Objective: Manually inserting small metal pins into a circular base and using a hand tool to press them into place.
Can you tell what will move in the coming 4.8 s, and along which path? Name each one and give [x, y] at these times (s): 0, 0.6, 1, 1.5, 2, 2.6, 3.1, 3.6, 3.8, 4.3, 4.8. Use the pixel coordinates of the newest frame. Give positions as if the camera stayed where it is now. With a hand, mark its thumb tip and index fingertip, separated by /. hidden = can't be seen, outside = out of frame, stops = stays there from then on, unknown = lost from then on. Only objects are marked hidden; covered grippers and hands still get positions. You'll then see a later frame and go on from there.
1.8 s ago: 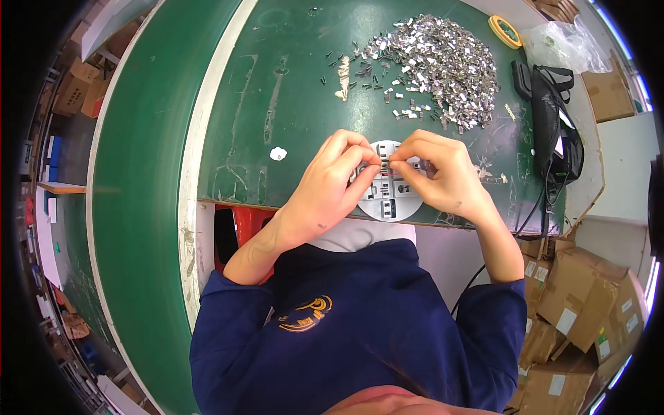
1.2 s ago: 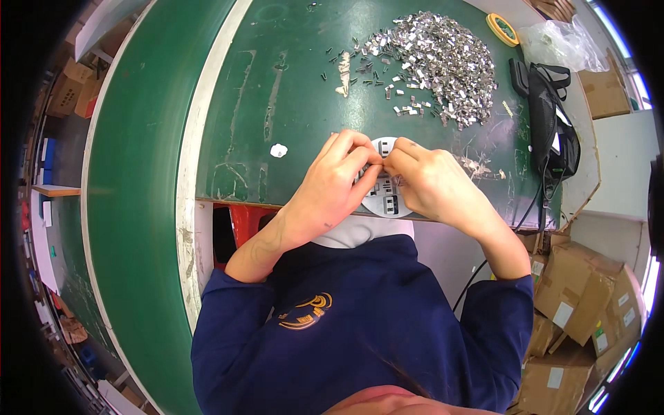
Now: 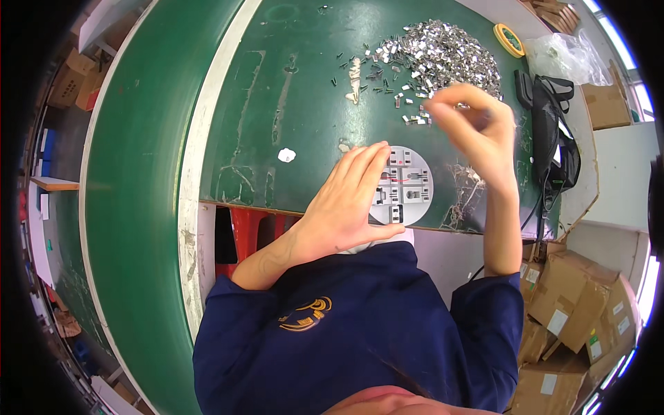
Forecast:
small screwdriver-like tool with purple handle: [479, 120] [435, 120] [427, 125] [452, 145] [460, 169] [447, 199] [441, 206] [434, 188] [422, 186] [405, 180] [402, 186]
small metal pin clip: hidden hidden hidden [400, 153] [404, 160] [409, 173] [407, 177] [398, 176] [392, 173] hidden hidden
left hand: [398, 228]/[388, 146] [396, 214]/[389, 146] [388, 197]/[388, 164] [395, 177]/[394, 148] [394, 167]/[402, 152] [395, 181]/[399, 172] [396, 181]/[399, 173] [385, 181]/[388, 172] [380, 179]/[381, 171] [377, 176]/[378, 167] [375, 175]/[379, 166]
right hand: [447, 103]/[442, 130] [413, 121]/[412, 114] [413, 126]/[411, 117] [410, 150]/[403, 153] [411, 166]/[408, 153] [414, 180]/[419, 171] [411, 185]/[416, 176] [411, 181]/[413, 173] [409, 182]/[408, 173] [406, 180]/[400, 170] [407, 184]/[401, 172]

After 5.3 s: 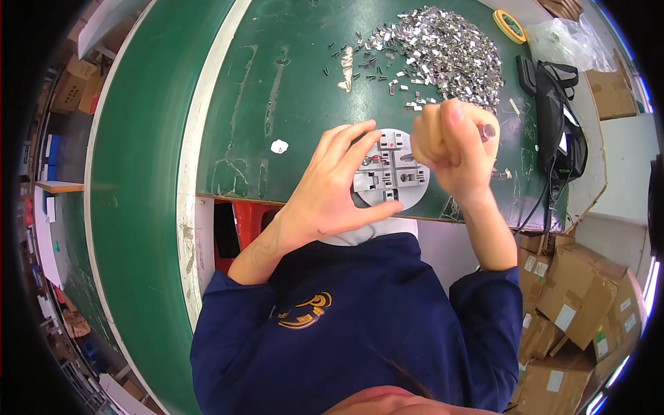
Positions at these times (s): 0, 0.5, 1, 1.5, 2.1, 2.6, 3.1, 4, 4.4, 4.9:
round gray plastic base: [391, 170] [388, 170] [390, 171] [390, 171] [390, 172] [381, 170] [150, 145] [140, 177] stops
small screwdriver-like tool with purple handle: [485, 132] [427, 166] [442, 152] [456, 139] hidden hidden [487, 152] [379, 170] [383, 179] [374, 178]
left hand: [390, 199]/[380, 139] [391, 210]/[378, 129] [388, 211]/[376, 123] [388, 211]/[375, 124] [387, 210]/[375, 126] [378, 204]/[364, 119] [185, 127]/[134, 143] outside outside outside
right hand: [432, 110]/[438, 161] [387, 145]/[396, 179] [459, 93]/[454, 142] [429, 102]/[425, 153] [434, 99]/[435, 150] [454, 125]/[449, 163] [459, 125]/[459, 167] [366, 159]/[386, 160] [371, 165]/[391, 165] [366, 165]/[385, 163]

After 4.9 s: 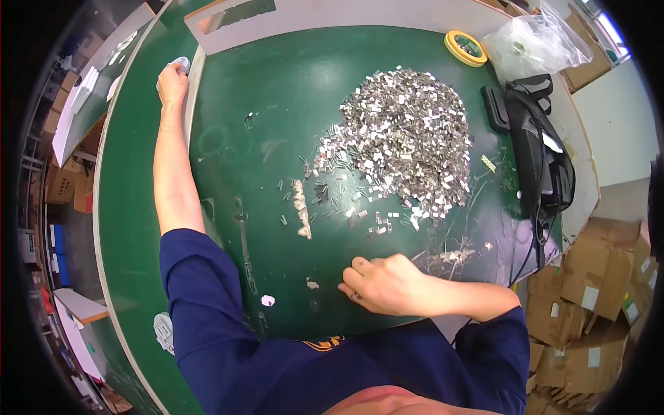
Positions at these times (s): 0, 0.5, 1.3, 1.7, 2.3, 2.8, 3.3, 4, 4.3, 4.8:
round gray plastic base: [179, 66] [168, 66] [347, 321] [363, 313] [362, 308] [361, 306] [362, 304] stops
small screwdriver-like tool with purple handle: [356, 296] [416, 208] [403, 207] [403, 205] [415, 232] [401, 252] [397, 255] [385, 277] [384, 284] [392, 279]
small metal pin clip: hidden hidden [379, 214] [378, 214] [375, 263] [364, 275] [365, 279] [356, 284] [356, 284] hidden
left hand: [182, 70]/[177, 61] [166, 73]/[161, 63] [321, 309]/[332, 306] [328, 311]/[340, 309] [354, 286]/[355, 277] [357, 284]/[356, 277] [363, 287]/[358, 283] [349, 289]/[345, 283] [349, 287]/[345, 282] [353, 291]/[346, 276]
right hand: [346, 285]/[363, 279] [402, 214]/[397, 206] [394, 217]/[392, 207] [391, 211]/[389, 203] [381, 260]/[377, 253] [370, 272]/[368, 266] [369, 275]/[366, 268] [374, 280]/[368, 275] [379, 282]/[369, 278] [370, 281]/[372, 277]

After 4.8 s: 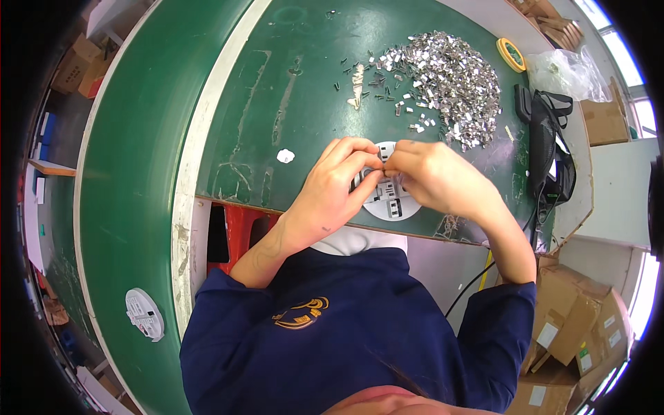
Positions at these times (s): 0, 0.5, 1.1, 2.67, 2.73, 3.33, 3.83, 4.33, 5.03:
small screwdriver-like tool with purple handle: [434, 161] [464, 131] [462, 140] [450, 178] [450, 186] [445, 206] [442, 195] [429, 190] [423, 187]
small metal pin clip: hidden hidden hidden [403, 170] [407, 176] [406, 183] [401, 182] [391, 180] [390, 178]
left hand: [377, 182]/[377, 161] [390, 225]/[386, 143] [390, 224]/[386, 142] [392, 177]/[397, 165] [392, 181]/[398, 170] [393, 187]/[395, 178] [390, 187]/[393, 179] [381, 187]/[382, 178] [381, 185]/[380, 177]
right hand: [398, 175]/[403, 169] [437, 99]/[442, 156] [432, 107]/[436, 158] [412, 176]/[410, 166] [417, 181]/[416, 171] [413, 188]/[417, 182] [411, 186]/[413, 178] [407, 184]/[403, 176] [409, 185]/[404, 178]

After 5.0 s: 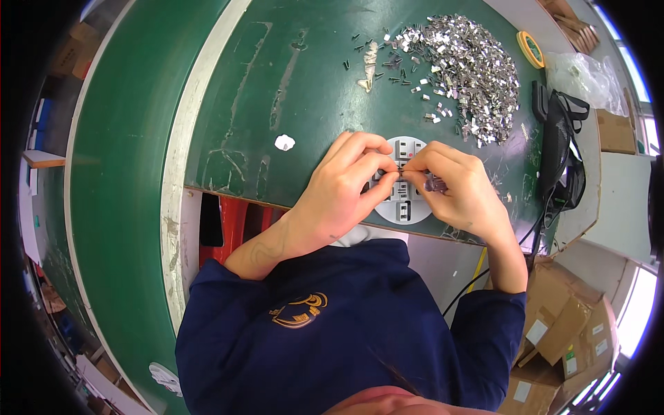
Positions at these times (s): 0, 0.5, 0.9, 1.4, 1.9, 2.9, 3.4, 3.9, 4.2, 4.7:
round gray plastic base: [403, 181] [403, 184] [403, 181] [403, 184] [379, 178] [149, 338] stops
small screwdriver-like tool with purple handle: [436, 185] [445, 172] [503, 177] [500, 178] [483, 138] [451, 107] [447, 112] [441, 111] stops
left hand: [390, 179]/[389, 170] [390, 187]/[391, 159] [402, 225]/[402, 137] [399, 226]/[402, 137] [365, 204]/[360, 110] [366, 94]/[373, 70] [400, 82]/[405, 76] [393, 75]/[396, 76] [389, 69]/[396, 76] [385, 70]/[397, 77]
right hand: [420, 181]/[416, 173] [420, 164]/[432, 176] [483, 142]/[469, 191] [470, 153]/[460, 190] [506, 91]/[490, 131] [438, 105]/[436, 97] [431, 108]/[429, 98] stops

